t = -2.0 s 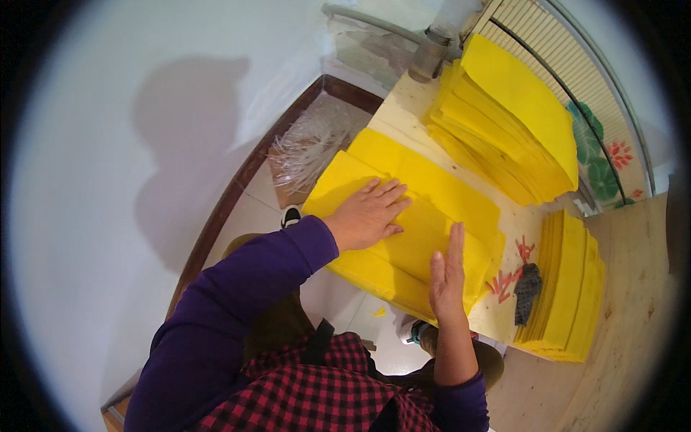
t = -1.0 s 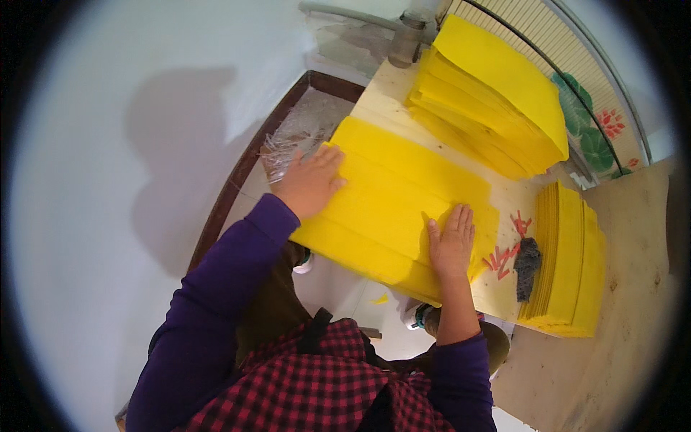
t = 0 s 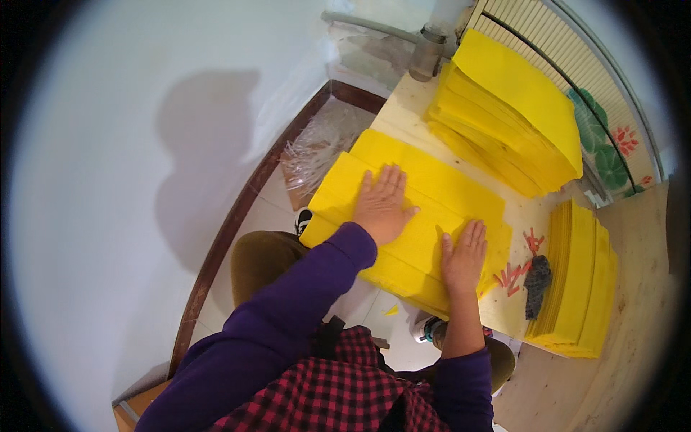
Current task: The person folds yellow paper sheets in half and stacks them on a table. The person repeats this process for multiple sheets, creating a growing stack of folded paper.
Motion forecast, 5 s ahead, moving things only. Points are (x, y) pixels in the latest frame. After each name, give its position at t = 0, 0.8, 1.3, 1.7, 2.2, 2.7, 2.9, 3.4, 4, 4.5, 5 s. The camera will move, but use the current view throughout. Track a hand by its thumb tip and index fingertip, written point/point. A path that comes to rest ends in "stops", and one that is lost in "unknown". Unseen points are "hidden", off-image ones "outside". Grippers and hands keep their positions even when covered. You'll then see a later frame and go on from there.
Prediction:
folded bundle of yellow paper: (395, 220) (403, 223) (409, 224) (403, 223) (408, 225) (405, 224) (403, 222) (426, 167) (516, 164) stops
left hand: (412, 208)/(401, 174) (380, 194)/(364, 160) (384, 193)/(367, 159) (385, 193)/(367, 160) (385, 195)/(368, 161) (387, 193)/(371, 160) (386, 191)/(371, 160) (384, 165)/(329, 113) (496, 166)/(494, 152) (497, 177)/(496, 166) (505, 194)/(510, 167)
right hand: (445, 236)/(476, 221) (404, 219)/(439, 201) (471, 247)/(500, 241) (393, 204)/(423, 182) (450, 243)/(479, 227) (425, 202)/(430, 188) (413, 198)/(420, 189) (467, 177)/(465, 161) (515, 202)/(518, 185) (500, 209)/(500, 195) (518, 212)/(514, 198)

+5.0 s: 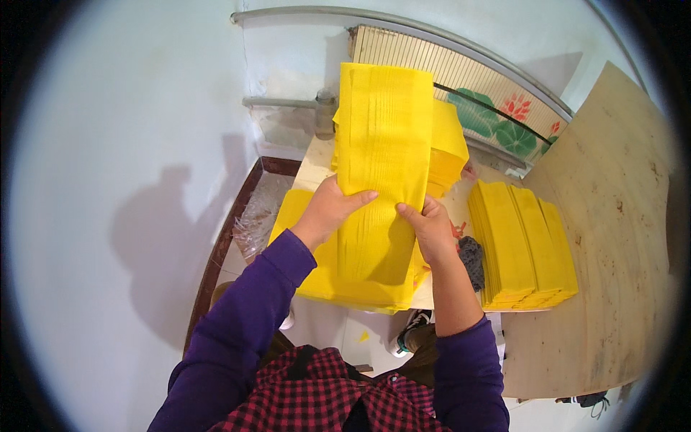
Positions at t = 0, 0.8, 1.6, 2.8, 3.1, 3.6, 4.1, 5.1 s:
folded bundle of yellow paper: (382, 173) (360, 262) (360, 263) (359, 262) (359, 262) (359, 262) (378, 284) (499, 251)
left hand: (374, 194)/(377, 177) (331, 276)/(338, 279) (330, 297)/(338, 298) (334, 305)/(340, 305) (338, 310)/(342, 306) (335, 309)/(340, 306) (359, 295)/(366, 292) (480, 203)/(482, 204)
right hand: (398, 205)/(395, 197) (372, 252)/(372, 249) (374, 314)/(380, 297) (346, 330)/(348, 325) (365, 328)/(370, 323) (381, 317)/(370, 319) (409, 335)/(401, 336) (518, 310)/(513, 307)

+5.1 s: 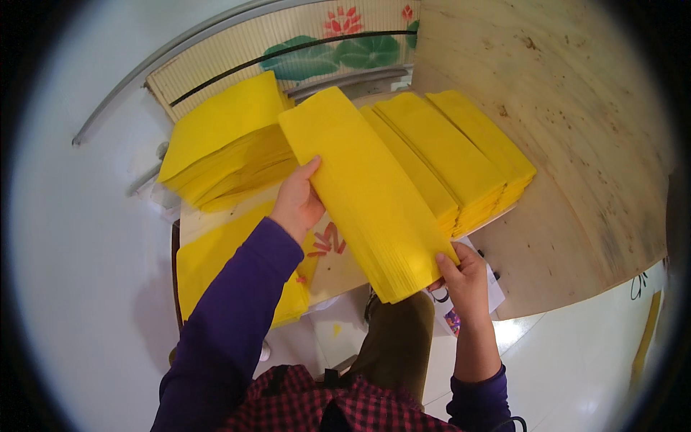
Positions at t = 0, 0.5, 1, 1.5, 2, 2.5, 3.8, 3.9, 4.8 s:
folded bundle of yellow paper: (369, 194) (391, 179) (387, 180) (387, 180) (390, 180) (392, 180) stops
left hand: (315, 157)/(326, 152) (351, 142)/(356, 144) (342, 144)/(348, 142) (343, 140)/(346, 136) (332, 142)/(352, 140) (340, 148)/(355, 144) (349, 145)/(345, 144) (346, 145)/(345, 144) (349, 145)/(352, 140)
right hand: (439, 253)/(434, 250) (444, 208)/(450, 197) (442, 213)/(451, 202) (439, 212)/(451, 202) (446, 251)/(454, 238) (403, 279)/(407, 267) (442, 161)/(449, 141) (439, 163)/(448, 144) (413, 137)/(413, 116)

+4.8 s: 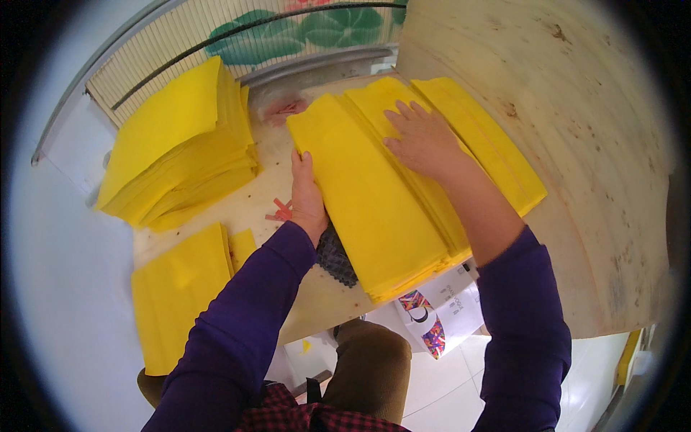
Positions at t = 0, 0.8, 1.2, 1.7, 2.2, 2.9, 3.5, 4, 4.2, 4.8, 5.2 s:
folded bundle of yellow paper: (367, 192) (372, 189) (374, 188) (371, 188) (371, 173) stops
dark gray cloth: (336, 257) (336, 257) (336, 257) (336, 257) (336, 257) (333, 216) (320, 246) stops
yellow paper sheets with pink stripe: (187, 287) (187, 287) (187, 287) (187, 287) (187, 287) (187, 287) (187, 287) (165, 324) (173, 313) (185, 306) (194, 301)
left hand: (305, 152)/(312, 141) (310, 143)/(313, 133) (306, 146)/(309, 135) (306, 149)/(303, 140) (155, 257)/(164, 217) (119, 358)/(118, 339) (130, 337)/(136, 327) (154, 328)/(153, 324) (149, 308)/(148, 303) (143, 302)/(143, 294) (142, 335)/(140, 324)
right hand: (392, 140)/(394, 110) (383, 125)/(377, 102) (389, 101)/(394, 81) (415, 119)/(427, 104) (335, 237)/(326, 208) (336, 216)/(343, 212) (316, 240)/(319, 221) (229, 294)/(225, 284) (223, 272)/(222, 261) (225, 266)/(224, 256) (267, 317)/(266, 306)

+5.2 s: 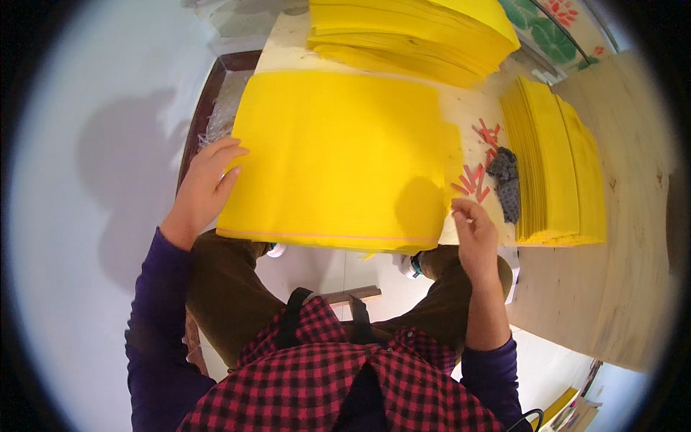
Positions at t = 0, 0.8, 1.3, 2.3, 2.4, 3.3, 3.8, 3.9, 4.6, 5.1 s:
yellow paper sheets with pink stripe: (339, 157) (339, 157) (336, 157) (328, 157) (329, 157) (336, 152) (350, 144) (350, 144) (355, 139) (357, 138)
left hand: (232, 170)/(240, 153) (263, 205)/(272, 192) (239, 149)/(248, 139) (237, 164)/(246, 158) (242, 163)/(251, 157) (244, 168)/(256, 159) (393, 200)/(408, 181) (407, 201)/(418, 180) (396, 203)/(403, 181) (405, 204)/(404, 180)
right hand: (458, 213)/(456, 201) (451, 229)/(451, 216) (423, 168)/(421, 158) (425, 173)/(423, 164) (420, 175)/(417, 167) (441, 164)/(436, 156) (466, 207)/(457, 202) (459, 218)/(450, 209) (421, 249)/(421, 219) (421, 250)/(423, 215)

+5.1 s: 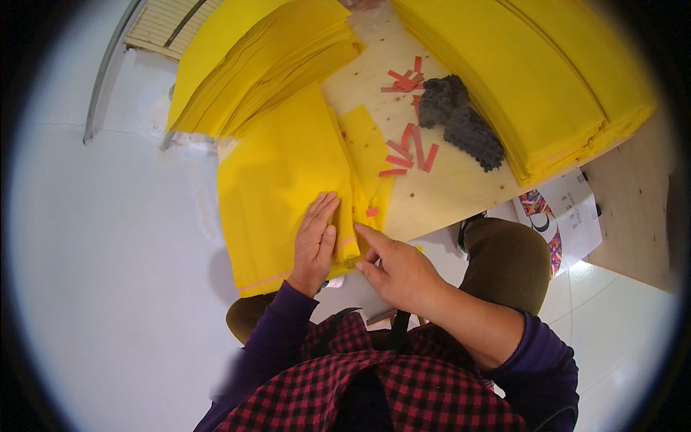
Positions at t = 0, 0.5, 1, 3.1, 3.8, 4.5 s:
left hand: (335, 227)/(336, 200) (357, 262)/(331, 195) (351, 250)/(331, 195) (340, 251)/(336, 200) (346, 250)/(338, 200) (345, 254)/(335, 198)
right hand: (362, 266)/(361, 226) (358, 266)/(354, 223) (356, 262)/(352, 225) (365, 247)/(362, 214) (364, 215)/(358, 190) (361, 217)/(351, 191)

